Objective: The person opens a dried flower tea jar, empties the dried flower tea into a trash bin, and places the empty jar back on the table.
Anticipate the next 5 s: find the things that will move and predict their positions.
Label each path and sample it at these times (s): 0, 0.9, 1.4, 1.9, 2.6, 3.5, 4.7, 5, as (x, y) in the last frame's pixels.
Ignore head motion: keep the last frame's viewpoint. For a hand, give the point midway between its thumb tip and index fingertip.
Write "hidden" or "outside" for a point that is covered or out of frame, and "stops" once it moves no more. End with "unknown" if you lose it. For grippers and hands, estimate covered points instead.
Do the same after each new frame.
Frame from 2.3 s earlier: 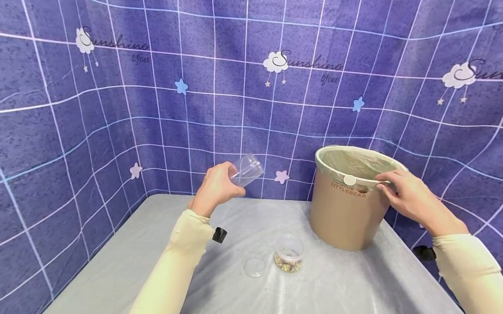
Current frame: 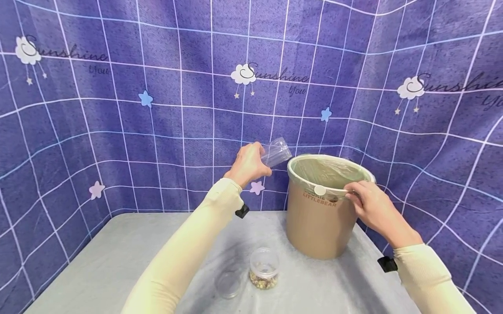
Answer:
tall clear plastic jar: (275, 154) (289, 148) (300, 146) (307, 145) (317, 147) (323, 150) (323, 155) (323, 157)
left hand: (260, 163) (275, 156) (283, 153) (290, 150) (300, 147) (307, 147) (309, 147) (311, 148)

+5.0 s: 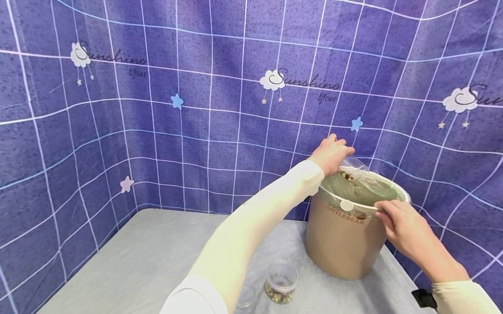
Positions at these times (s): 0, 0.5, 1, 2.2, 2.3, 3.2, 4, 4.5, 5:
tall clear plastic jar: (352, 168) (352, 168) (351, 170) (353, 176) (353, 176) (355, 165) (349, 152) (336, 143) (313, 142)
left hand: (340, 158) (342, 157) (345, 157) (353, 163) (352, 162) (340, 154) (330, 149) (318, 149) (300, 154)

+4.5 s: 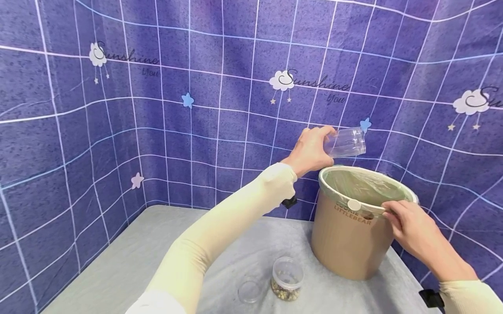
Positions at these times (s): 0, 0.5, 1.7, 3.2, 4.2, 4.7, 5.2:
tall clear plastic jar: (345, 143) (322, 141) (257, 187) (221, 253) (222, 264) stops
left hand: (327, 148) (309, 153) (254, 199) (224, 262) (223, 272) (223, 276) (224, 272)

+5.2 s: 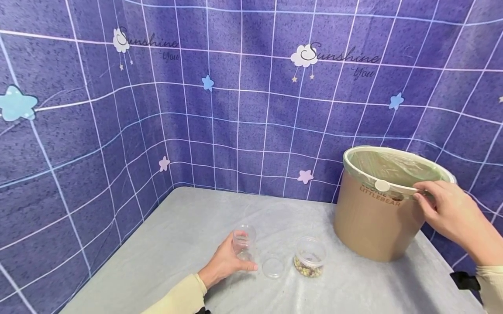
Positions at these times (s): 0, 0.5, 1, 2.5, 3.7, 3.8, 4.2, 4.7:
left hand: (247, 250) (246, 241) (241, 222) (292, 231) (299, 255) (299, 256) (301, 260) (303, 261)
right hand: (411, 191) (411, 189) (412, 189) (398, 213) (352, 238) (350, 240) (344, 244) (338, 249)

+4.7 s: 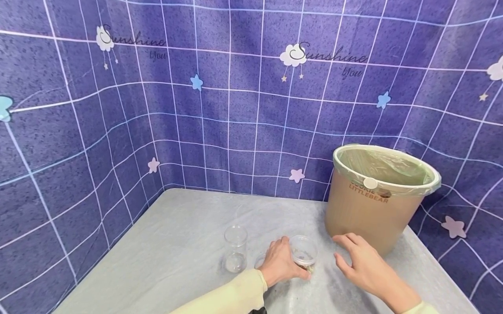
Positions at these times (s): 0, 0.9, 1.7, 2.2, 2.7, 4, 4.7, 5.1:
short clear jar of dried flowers: (301, 258) (301, 256) (303, 244) (303, 237) (299, 233) (295, 226) stops
clear screw lid of the short jar: (303, 249) (303, 247) (307, 235) (309, 229) (309, 227) stops
left hand: (295, 260) (294, 259) (296, 245) (295, 239) (294, 234) (290, 225) stops
right hand: (329, 247) (329, 244) (330, 232) (327, 224) (317, 220) (300, 215) stops

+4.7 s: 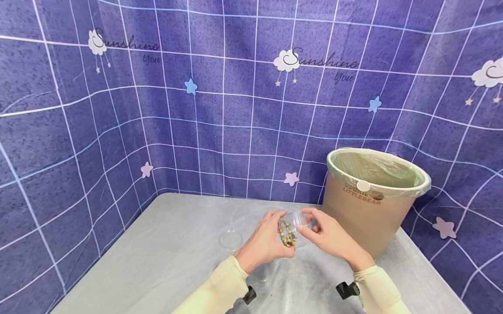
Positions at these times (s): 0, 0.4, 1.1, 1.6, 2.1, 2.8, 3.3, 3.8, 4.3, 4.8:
left hand: (284, 229) (284, 232) (287, 237) stops

